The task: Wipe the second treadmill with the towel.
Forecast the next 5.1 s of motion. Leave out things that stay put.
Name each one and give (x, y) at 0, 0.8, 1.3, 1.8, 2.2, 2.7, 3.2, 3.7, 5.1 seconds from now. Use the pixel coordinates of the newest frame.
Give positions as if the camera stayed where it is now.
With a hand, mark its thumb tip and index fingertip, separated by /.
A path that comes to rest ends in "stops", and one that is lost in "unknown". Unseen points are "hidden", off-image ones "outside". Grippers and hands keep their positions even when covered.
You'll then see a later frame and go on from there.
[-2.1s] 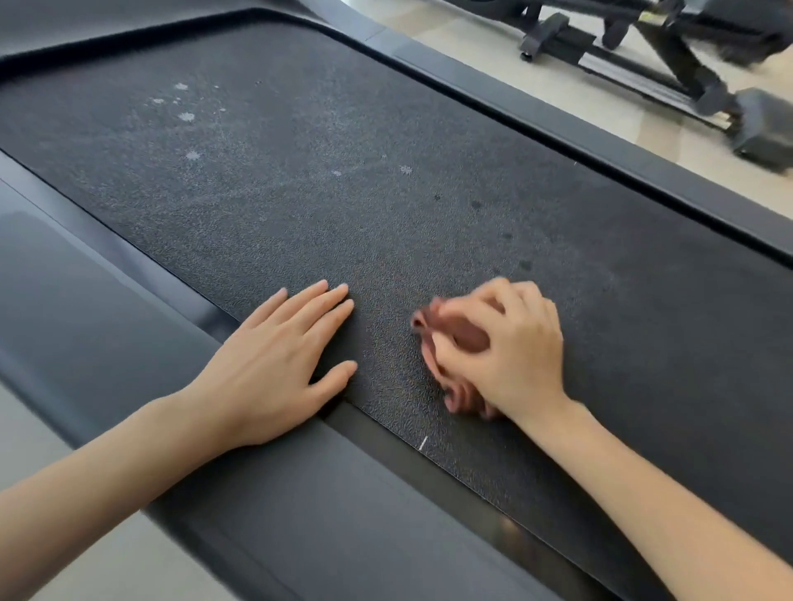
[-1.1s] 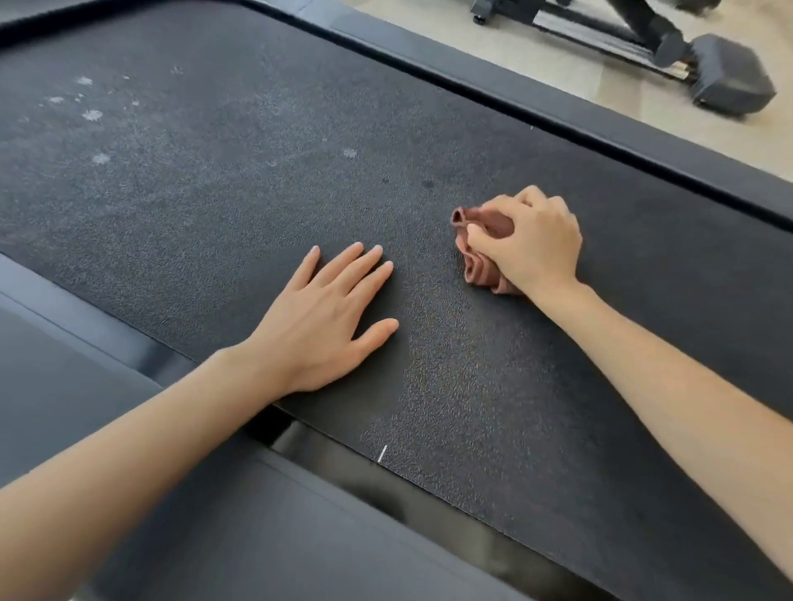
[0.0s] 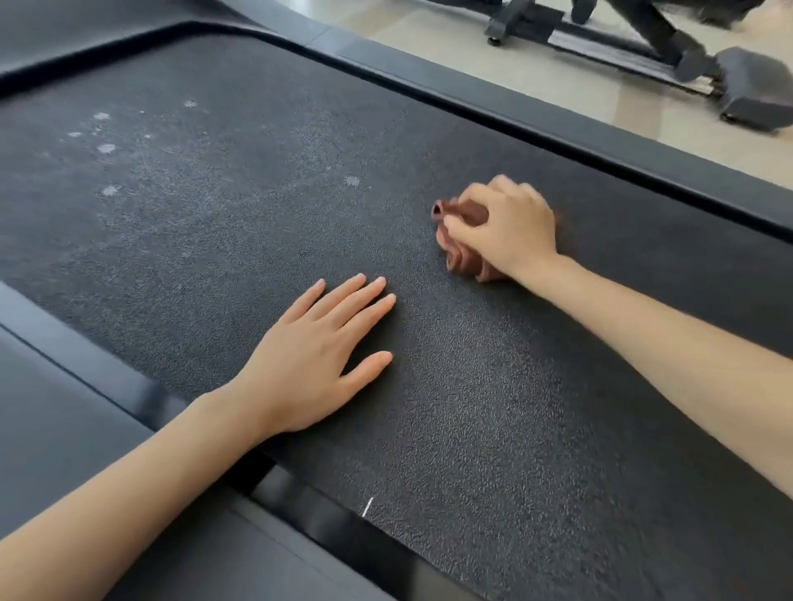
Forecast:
brown towel: (465, 238) (362, 211) (370, 187) (249, 268) (275, 378) (337, 452) (303, 250) (398, 495) (131, 268)
left hand: (389, 350)/(393, 296) (317, 329)/(334, 286) (167, 310)/(173, 249) (162, 308)/(155, 245) (133, 327)/(134, 260) (137, 328)/(134, 265) (140, 331)/(130, 270) (145, 341)/(133, 278) (17, 248)/(40, 204)
right hand: (446, 216)/(458, 208) (345, 187)/(359, 177) (350, 164)/(363, 154) (221, 251)/(239, 240) (236, 366)/(249, 349) (306, 439)/(316, 416) (276, 225)/(294, 211) (365, 482)/(372, 455) (86, 236)/(127, 227)

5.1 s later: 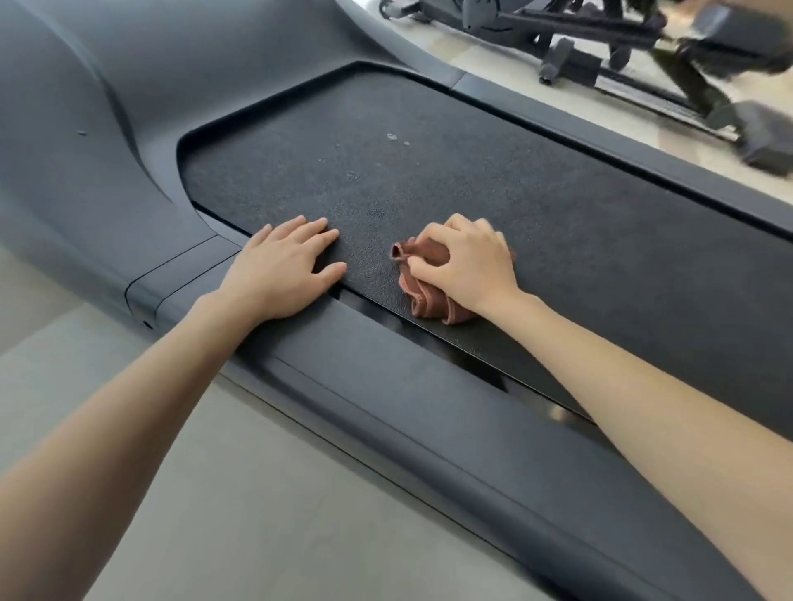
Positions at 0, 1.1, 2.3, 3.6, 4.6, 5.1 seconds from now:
brown towel: (428, 279) (390, 196) (462, 223) (433, 179) (348, 145) (315, 189)
left hand: (344, 259)/(339, 222) (349, 265)/(336, 230) (383, 226)/(376, 198) (382, 229)/(379, 201) (268, 196)/(250, 179) (235, 186)/(228, 170)
right hand: (407, 252)/(416, 244) (377, 179)/(386, 174) (446, 210)/(453, 208) (421, 158)/(429, 160) (331, 122)/(340, 125) (297, 175)/(309, 177)

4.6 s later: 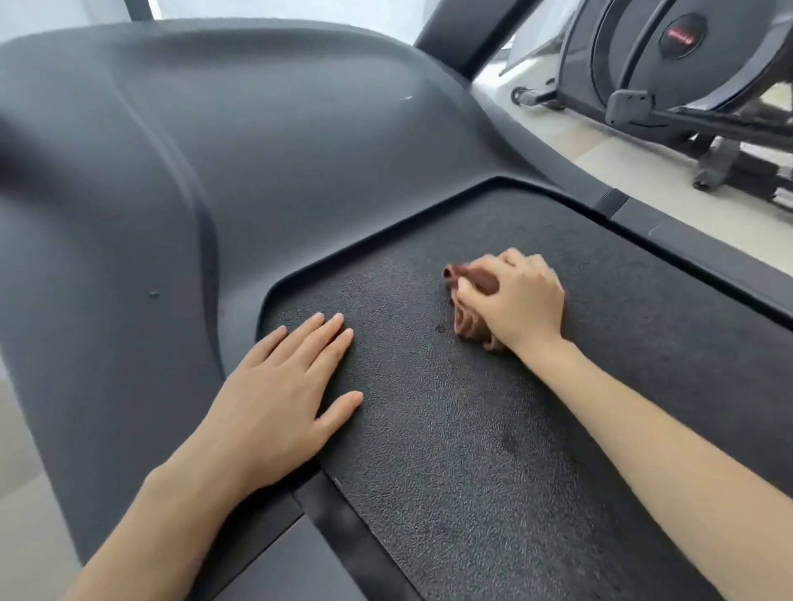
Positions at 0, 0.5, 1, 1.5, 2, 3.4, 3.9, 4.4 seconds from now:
brown towel: (473, 304) (423, 393) (375, 283) (370, 460) (470, 452) (471, 374) outside (428, 481)
left hand: (358, 389)/(342, 340) (319, 372)/(317, 328) (286, 354)/(271, 318) (261, 345)/(246, 300) (384, 439)/(356, 356) (379, 452)/(356, 368) (437, 545)/(394, 451) outside
right hand: (459, 277)/(467, 273) (403, 373)/(418, 366) (357, 258)/(378, 257) (345, 439)/(364, 420) (444, 430)/(455, 415) (460, 352)/(482, 333) outside (408, 458)/(423, 431)

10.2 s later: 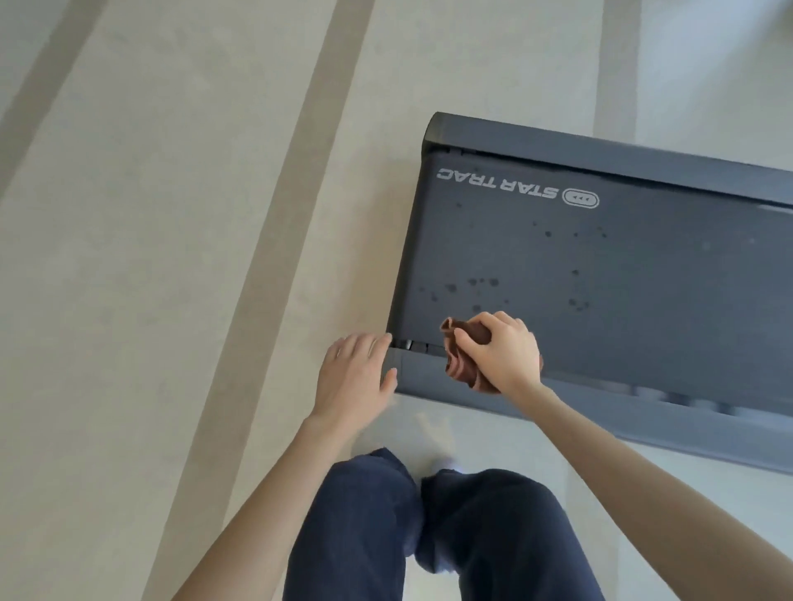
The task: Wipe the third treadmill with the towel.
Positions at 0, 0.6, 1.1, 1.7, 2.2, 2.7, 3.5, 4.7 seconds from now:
brown towel: (465, 351) (422, 324) (420, 260) (410, 325) (452, 333) (477, 265) (496, 267) (559, 318)
left hand: (390, 370)/(385, 339) (410, 346)/(396, 326) (408, 343)/(396, 325) (401, 343)/(391, 322) (420, 323)/(413, 299) (431, 308)/(425, 288) stops
right hand: (460, 326)/(466, 328) (418, 317)/(426, 313) (416, 253)/(426, 249) (402, 318)/(407, 315) (449, 325)/(457, 322) (474, 257)/(485, 258) (494, 257)/(506, 258) (559, 306)/(571, 310)

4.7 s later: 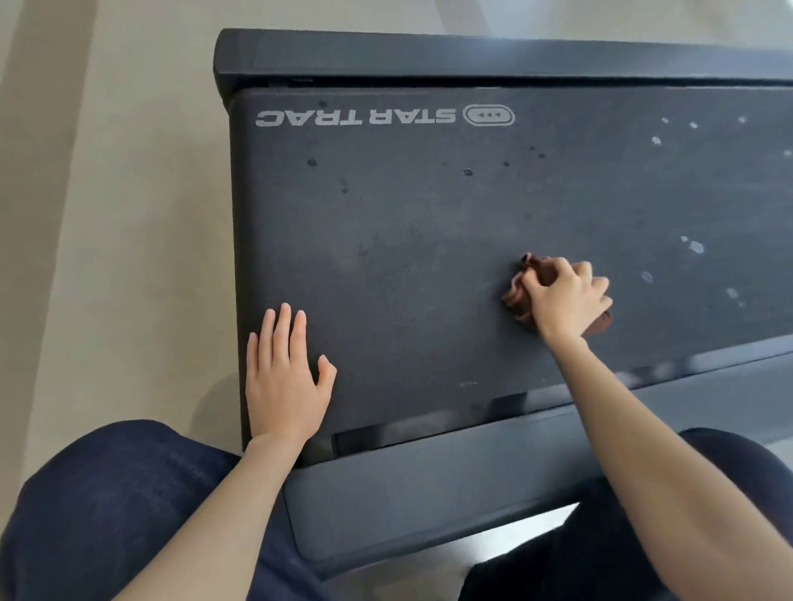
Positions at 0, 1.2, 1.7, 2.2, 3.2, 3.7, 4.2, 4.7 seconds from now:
brown towel: (535, 290) (511, 350) (501, 353) (521, 312) (548, 253) (565, 244) (589, 319) (617, 247)
left hand: (318, 356)/(294, 318) (414, 335)/(397, 294) (414, 334)/(397, 295) (452, 315)/(428, 281) (520, 297)/(499, 268) stops
right hand: (531, 271)/(548, 272) (503, 336)/(511, 329) (497, 335)/(506, 329) (509, 306)/(515, 293) (544, 238)/(555, 231) (562, 227)/(571, 225) (577, 303)/(585, 301) (612, 232)/(621, 232)

